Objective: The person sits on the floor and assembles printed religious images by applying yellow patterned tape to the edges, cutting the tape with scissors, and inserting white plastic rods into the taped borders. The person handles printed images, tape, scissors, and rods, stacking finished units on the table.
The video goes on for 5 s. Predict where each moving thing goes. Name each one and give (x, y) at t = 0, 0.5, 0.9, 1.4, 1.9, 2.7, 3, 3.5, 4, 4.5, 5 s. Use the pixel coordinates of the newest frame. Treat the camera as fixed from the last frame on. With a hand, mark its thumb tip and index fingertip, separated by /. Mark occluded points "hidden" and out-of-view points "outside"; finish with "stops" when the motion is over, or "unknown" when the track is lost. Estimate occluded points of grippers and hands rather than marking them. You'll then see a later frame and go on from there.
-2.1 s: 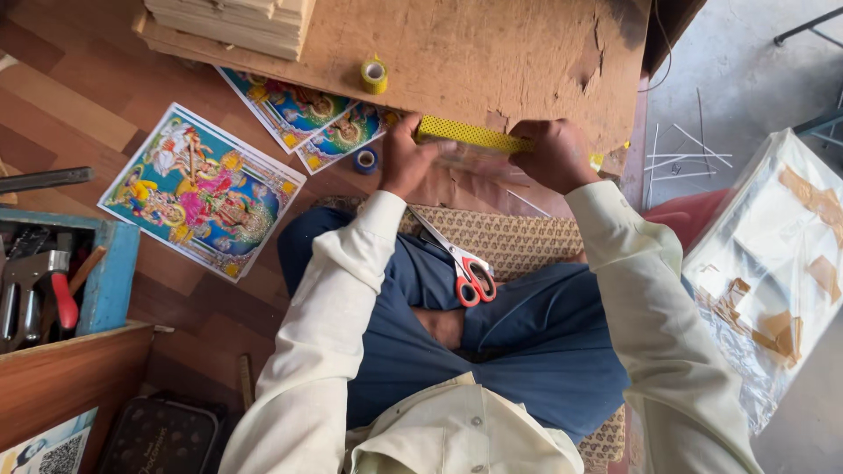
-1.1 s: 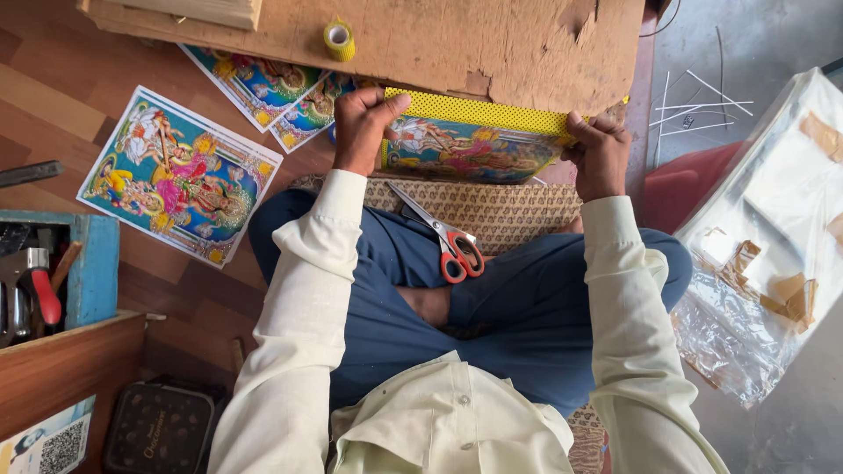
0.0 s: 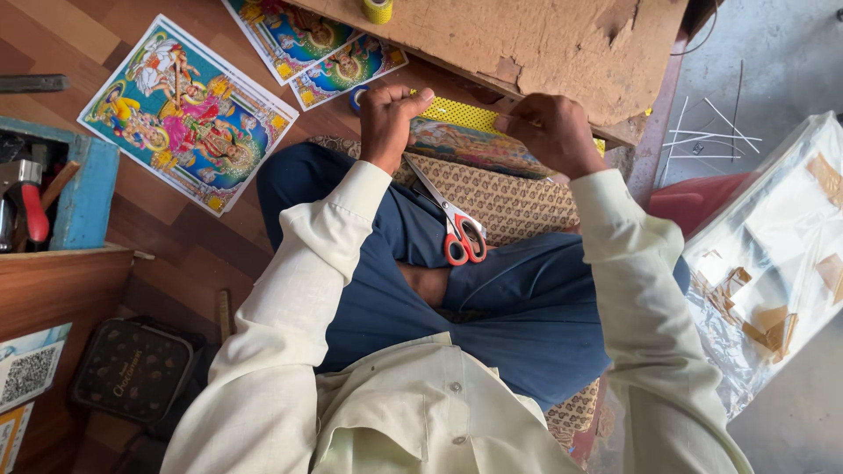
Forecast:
deity picture board with yellow taped border: (481, 138) (482, 137) (489, 138) (506, 139) (495, 143) (508, 129) (540, 114) (528, 152) (529, 157) (537, 40) outside
left hand: (428, 90)/(422, 110) (426, 94)/(427, 106) (493, 153)/(499, 138) (481, 134)/(491, 129) (431, 117)/(421, 103) (433, 83)/(425, 62) outside (428, 27)/(431, 31) outside (439, 67)/(461, 39) outside
right hand: (504, 125)/(518, 117) (507, 117)/(516, 125) (504, 133)/(503, 131) (517, 144)/(517, 126) (561, 150)/(574, 141) (586, 137)/(604, 124) (658, 132)/(668, 110) (607, 176)/(603, 164) (624, 212)/(578, 184) (597, 134)/(578, 119) outside

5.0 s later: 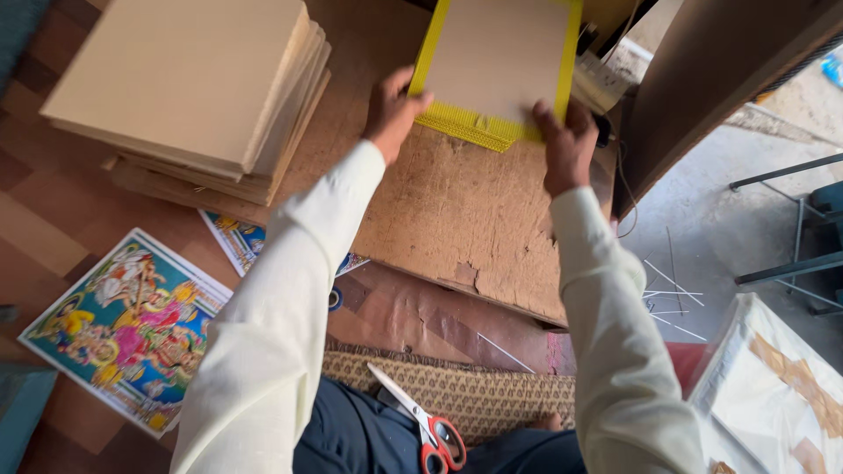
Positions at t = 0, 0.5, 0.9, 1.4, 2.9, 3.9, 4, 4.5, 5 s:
deity picture board with yellow taped border: (498, 55) (485, 74) (483, 72) (484, 56) stops
plain beige board: (178, 68) (178, 68) (178, 68) (178, 68) (434, 198) (459, 239) stops
colourful deity print: (132, 329) (132, 329) (132, 329) (132, 329) (132, 329) (132, 329) (132, 329) (132, 329) (152, 316)
left hand: (432, 95)/(421, 67) (452, 99)/(436, 48) (446, 97)/(426, 49) (318, 226)/(291, 197) (471, 236)/(489, 220) (421, 391)/(425, 363) (433, 396)/(431, 371) (282, 325)/(261, 304) (256, 304)/(242, 274)
right hand: (542, 106)/(553, 93) (507, 119)/(538, 95) (507, 121)/(534, 102) (474, 356)/(476, 337) (451, 346)/(456, 327) outside/(409, 467) outside/(415, 447) (456, 410)/(450, 391) (460, 393)/(464, 378)

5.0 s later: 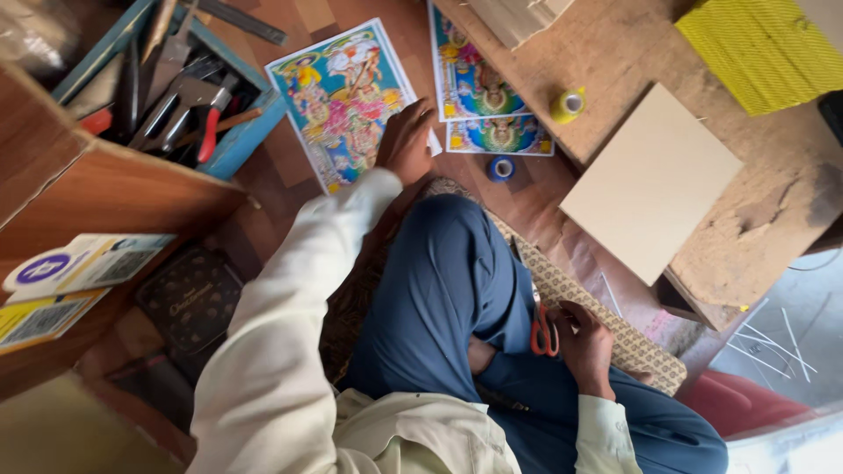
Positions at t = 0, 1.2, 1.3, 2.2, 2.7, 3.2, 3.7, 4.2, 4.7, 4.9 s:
red-handled scissors: (539, 309) (539, 309) (539, 309) (539, 309) (539, 309) (529, 321) (582, 371) (593, 334) stops
colourful deity print: (350, 108) (465, 100) (464, 80) (609, 222) (610, 205) (606, 197) (600, 191) (594, 199) (588, 201) (587, 201)
left hand: (427, 145)/(432, 111) (416, 95)/(427, 76) (426, 70)/(434, 54) (610, 241)/(612, 210) (560, 249)/(552, 251) (570, 242)/(566, 242) (592, 266)/(587, 264) stops
right hand: (553, 313)/(563, 304) (547, 312)/(556, 300) (547, 310)/(557, 298) (593, 283)/(596, 274) (602, 310)/(601, 305) (524, 336)/(533, 316) (579, 387)/(544, 373) (583, 346)/(563, 326) (574, 342)/(562, 323) (572, 341)/(561, 323)

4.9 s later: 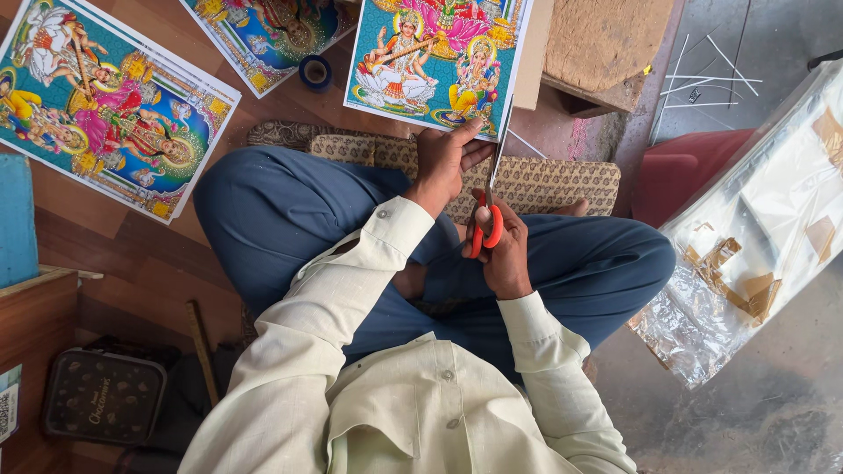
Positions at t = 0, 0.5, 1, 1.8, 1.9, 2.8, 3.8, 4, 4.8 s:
red-handled scissors: (490, 191) (490, 192) (502, 182) (504, 183) (506, 180) (531, 161) (540, 151) (544, 149) (562, 122)
colourful deity print: (437, 42) (440, 41) (465, 41) (469, 47) (473, 50) (487, 65) (486, 55) (488, 53) (485, 65)
left hand: (478, 122)/(477, 114) (480, 123)/(479, 116) (489, 135)/(487, 126) (493, 139)/(494, 131) (496, 142)/(493, 135) (504, 158)/(503, 145) (505, 159)/(504, 140) (507, 158)/(509, 146) (503, 164)/(502, 142)
right hand: (483, 208)/(473, 192) (478, 209)/(474, 193) (490, 197)/(480, 185) (494, 193)/(486, 183) (502, 188)/(490, 184) (530, 163)/(510, 177) (541, 143)/(527, 160) (543, 143)/(530, 162) (559, 119)/(542, 130)

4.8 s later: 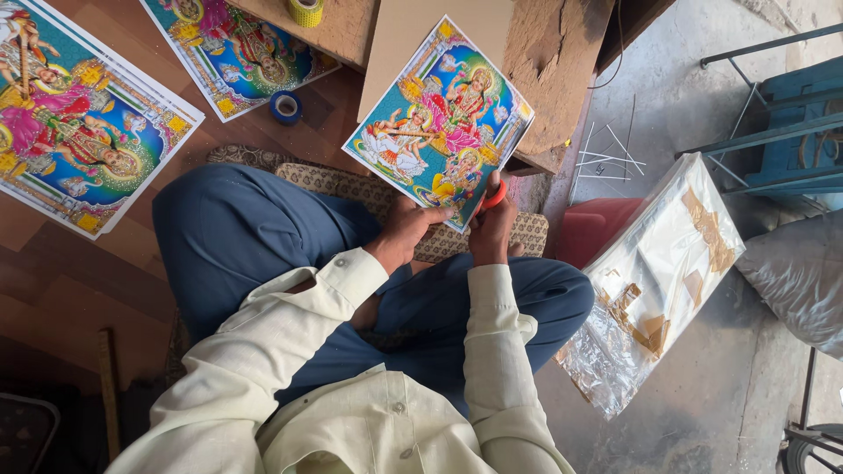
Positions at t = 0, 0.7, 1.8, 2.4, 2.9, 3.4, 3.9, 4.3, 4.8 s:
red-handled scissors: (501, 178) (498, 180) (512, 193) (475, 235) (409, 220) stops
colourful deity print: (439, 124) (432, 128) (409, 92) (425, 67) (424, 63) (428, 63) stops
left hand: (450, 210)/(450, 190) (442, 215)/(444, 195) (339, 129)/(330, 133) (364, 114)/(361, 115) (377, 117)/(367, 118) (361, 126)/(371, 91) (362, 118)/(368, 83) (375, 129)/(366, 79) (380, 134)/(369, 82)
right hand: (498, 175)/(484, 184) (494, 171)/(480, 178) (494, 186)/(495, 188) (452, 233)/(477, 212) (414, 243)/(411, 220) (449, 167)/(470, 128) (446, 165)/(472, 130) (443, 158)/(471, 127) (444, 157)/(471, 125)

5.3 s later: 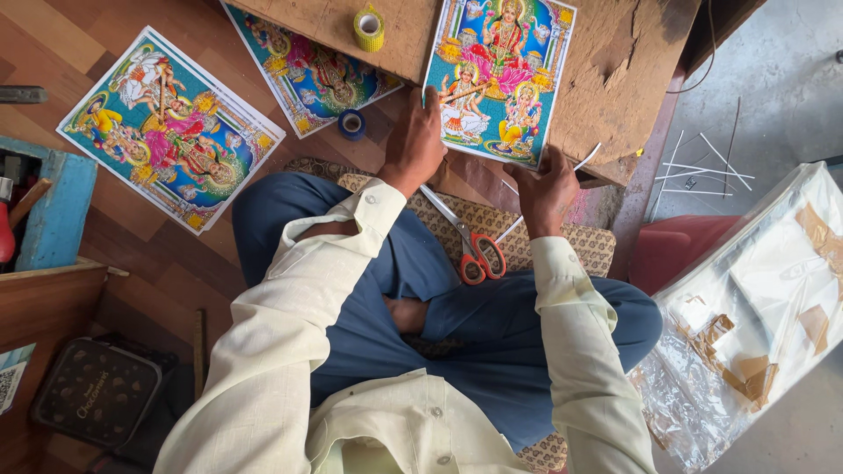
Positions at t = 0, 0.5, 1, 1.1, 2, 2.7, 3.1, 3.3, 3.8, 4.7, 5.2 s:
colourful deity print: (498, 76) (498, 71) (480, 75) (488, 79) (485, 72) (485, 72) (485, 72) (485, 72) (485, 72) (501, 63) (504, 73)
clear plastic bag with brown tape patches: (751, 316) (751, 316) (751, 316) (751, 316) (737, 353) (769, 322) (766, 322) (772, 326) (764, 311) stops
transparent plastic sheet: hidden hidden hidden hidden hidden hidden (748, 275) (709, 320) (688, 256) (628, 63) (503, 75)
left hand: (441, 143)/(427, 85) (445, 148)/(418, 77) (463, 135)/(455, 108) (484, 150)/(473, 144) (651, 382)/(659, 380) (675, 406)/(691, 401) (679, 405)/(700, 402) (683, 403)/(701, 401) (714, 389)/(714, 375) (445, 84)/(422, 39) (434, 137)/(438, 108)
right hand: (506, 168)/(538, 152) (515, 167)/(548, 146) (666, 394)/(673, 394) (666, 427)/(664, 426) (652, 420)/(649, 413) (676, 325)/(689, 319) (673, 326)/(679, 321) (675, 346)/(679, 342) outside (578, 80)/(569, 61) (484, 155)/(477, 139)

